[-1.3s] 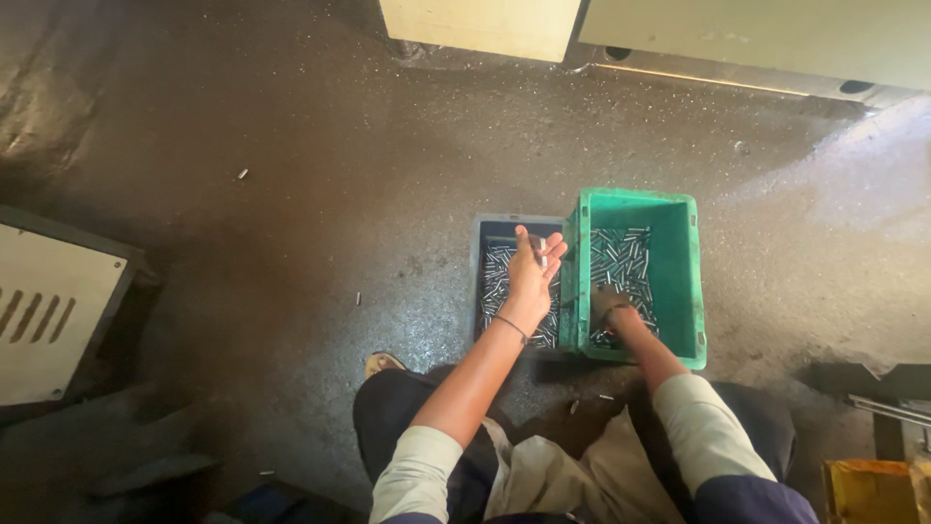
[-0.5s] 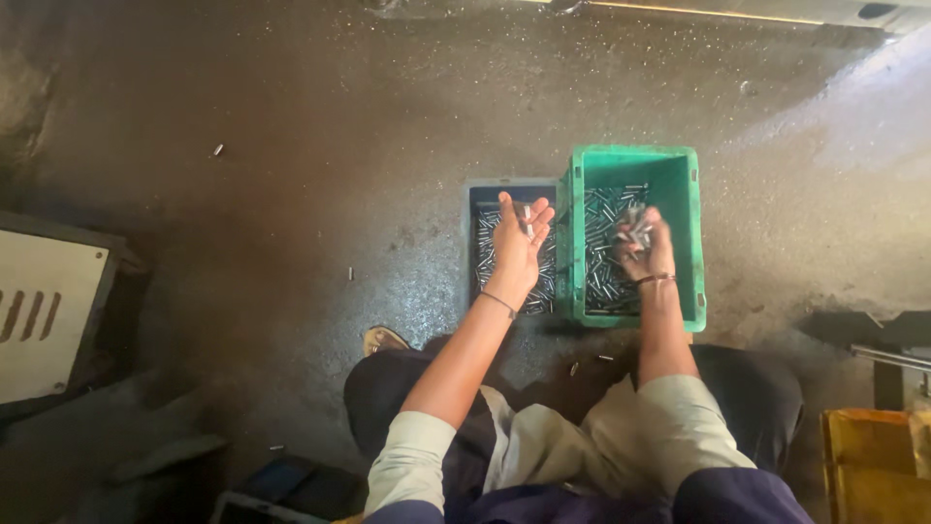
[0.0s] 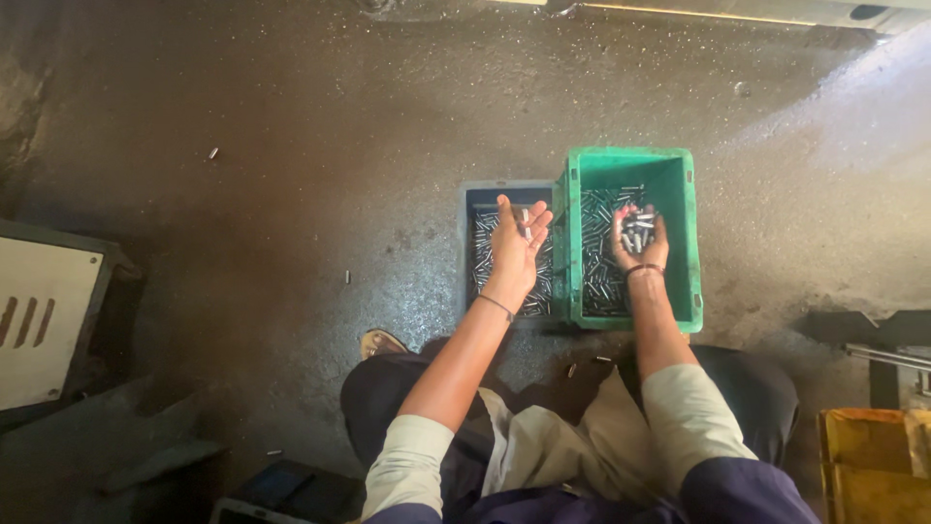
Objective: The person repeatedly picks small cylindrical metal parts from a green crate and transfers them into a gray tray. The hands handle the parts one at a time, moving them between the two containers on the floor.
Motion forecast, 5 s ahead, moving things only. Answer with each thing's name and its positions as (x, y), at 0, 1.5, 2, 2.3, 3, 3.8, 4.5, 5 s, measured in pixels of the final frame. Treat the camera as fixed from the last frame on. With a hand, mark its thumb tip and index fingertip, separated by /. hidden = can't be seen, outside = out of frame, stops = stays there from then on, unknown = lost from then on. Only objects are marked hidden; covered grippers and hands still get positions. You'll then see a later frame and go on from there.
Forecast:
small flat metal gauge: (521, 220) (534, 207) (521, 206) (539, 210) (540, 213) (524, 210) (539, 213) (540, 211)
handful of small metal pins: (637, 230) (576, 231) (532, 247) (540, 248) (536, 251) (530, 246) (541, 246) (541, 250)
small cylindrical metal pin: hidden hidden hidden (573, 194) (551, 219) hidden hidden hidden
left hand: (501, 203)/(529, 213) (517, 220)/(540, 213) (508, 214)/(533, 222) (521, 211)/(545, 223) (519, 208)/(548, 218) (505, 207)/(535, 221) (516, 208)/(553, 220) (519, 209)/(552, 220)
right hand: (664, 213)/(654, 204) (615, 204)/(592, 207) (565, 225)/(544, 226) (568, 200)/(558, 195) (555, 231)/(555, 217) (570, 206)/(567, 214) (566, 214)/(559, 208) (575, 199)/(559, 215)

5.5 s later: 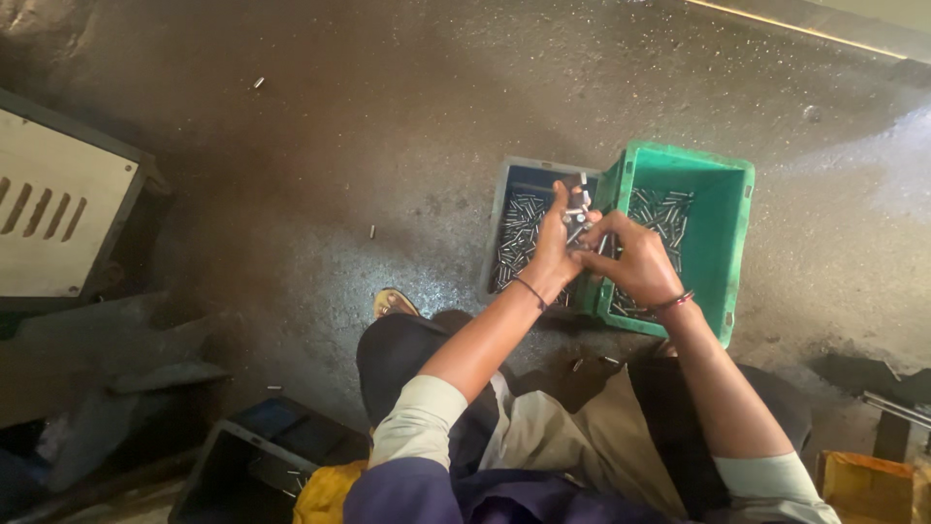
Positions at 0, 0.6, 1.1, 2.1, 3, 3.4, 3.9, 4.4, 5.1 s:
small flat metal gauge: (577, 189) (609, 199) (587, 191) (612, 202) (604, 201) (602, 205) (592, 204) stops
handful of small metal pins: (577, 226) (597, 235) (582, 231) (597, 240) (595, 240) (591, 241) (583, 237) stops
small cylindrical metal pin: hidden hidden hidden hidden (624, 208) (616, 210) (604, 209) (605, 211) (608, 215)
left hand: (557, 183)/(582, 200) (589, 184)/(637, 195) (565, 181)/(593, 201) (591, 189)/(634, 202) (585, 186)/(617, 208) (582, 188)/(612, 206) (574, 189)/(606, 204) (571, 191)/(599, 205) (573, 189)/(589, 210)
right hand: (577, 257)/(592, 238) (629, 209)/(623, 200) (593, 239)/(612, 229) (631, 210)/(625, 204) (637, 209)/(635, 199) (621, 211)/(617, 204) (610, 211)/(607, 206) (609, 207)/(602, 205) (618, 202)/(621, 236)

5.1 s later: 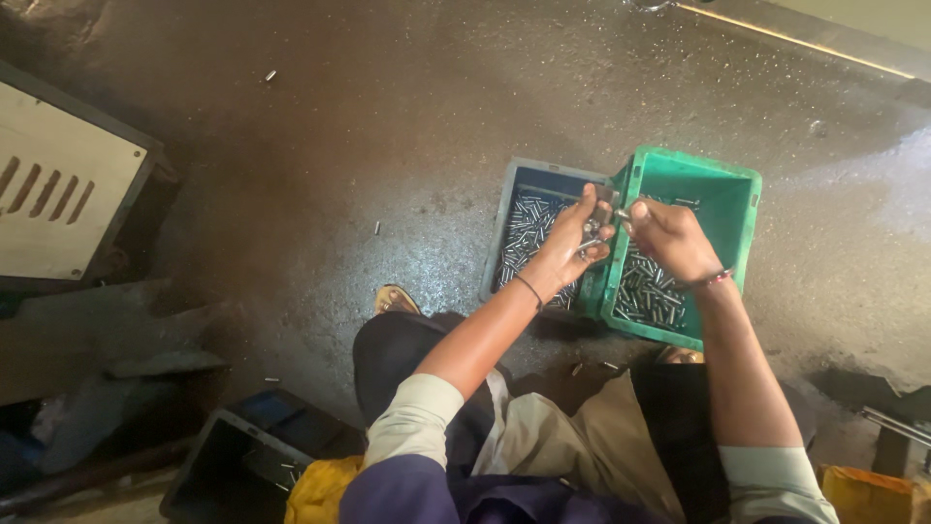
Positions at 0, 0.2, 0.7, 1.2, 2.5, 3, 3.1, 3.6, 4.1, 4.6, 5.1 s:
small flat metal gauge: (607, 201) (601, 202) (603, 203) (597, 192) (598, 197) (600, 201) (599, 202) (573, 195) (571, 191) (581, 195) (598, 204)
handful of small metal pins: (591, 236) (586, 237) (590, 235) (586, 229) (590, 229) (587, 230) (587, 231) (574, 228) (575, 226) (582, 231) (593, 238)
left hand: (588, 187)/(603, 209) (580, 188)/(599, 208) (586, 187)/(608, 205) (575, 183)/(599, 202) (578, 178)/(603, 198) (579, 179)/(600, 198) (578, 179)/(601, 200) (553, 184)/(575, 201) (548, 184)/(576, 196) (564, 181)/(587, 204) (583, 186)/(605, 208)
right hand: (633, 201)/(633, 236) (623, 213)/(626, 205) (619, 212)/(617, 205) (605, 222)/(613, 212) (624, 199)/(613, 197) (623, 202)/(617, 205) (620, 204)/(615, 206) (611, 224)/(605, 225) (581, 235)/(592, 213) (612, 219)/(609, 207) (616, 213)/(615, 205)

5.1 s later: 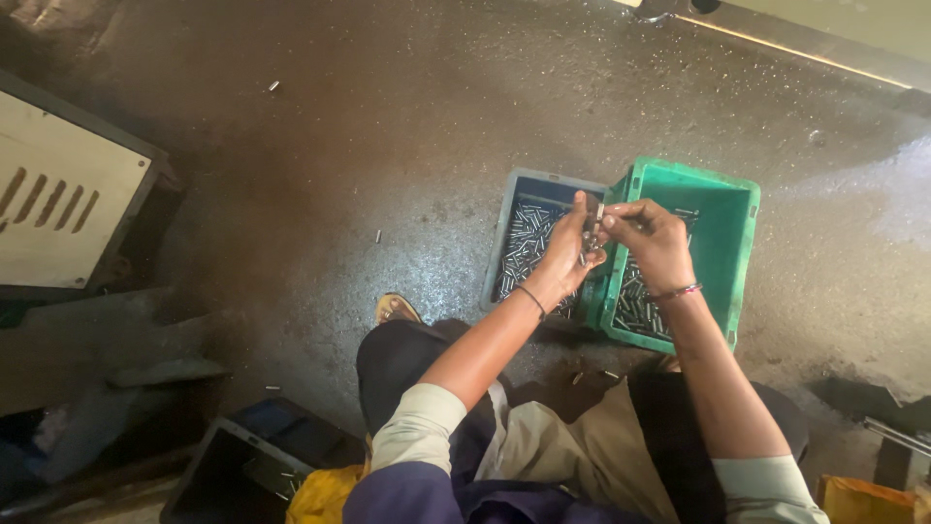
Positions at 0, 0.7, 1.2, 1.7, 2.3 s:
right hand: (610, 222)/(610, 213) (624, 230)/(619, 222) (599, 237)/(600, 239) (614, 217)/(610, 211) (632, 209)/(626, 217)

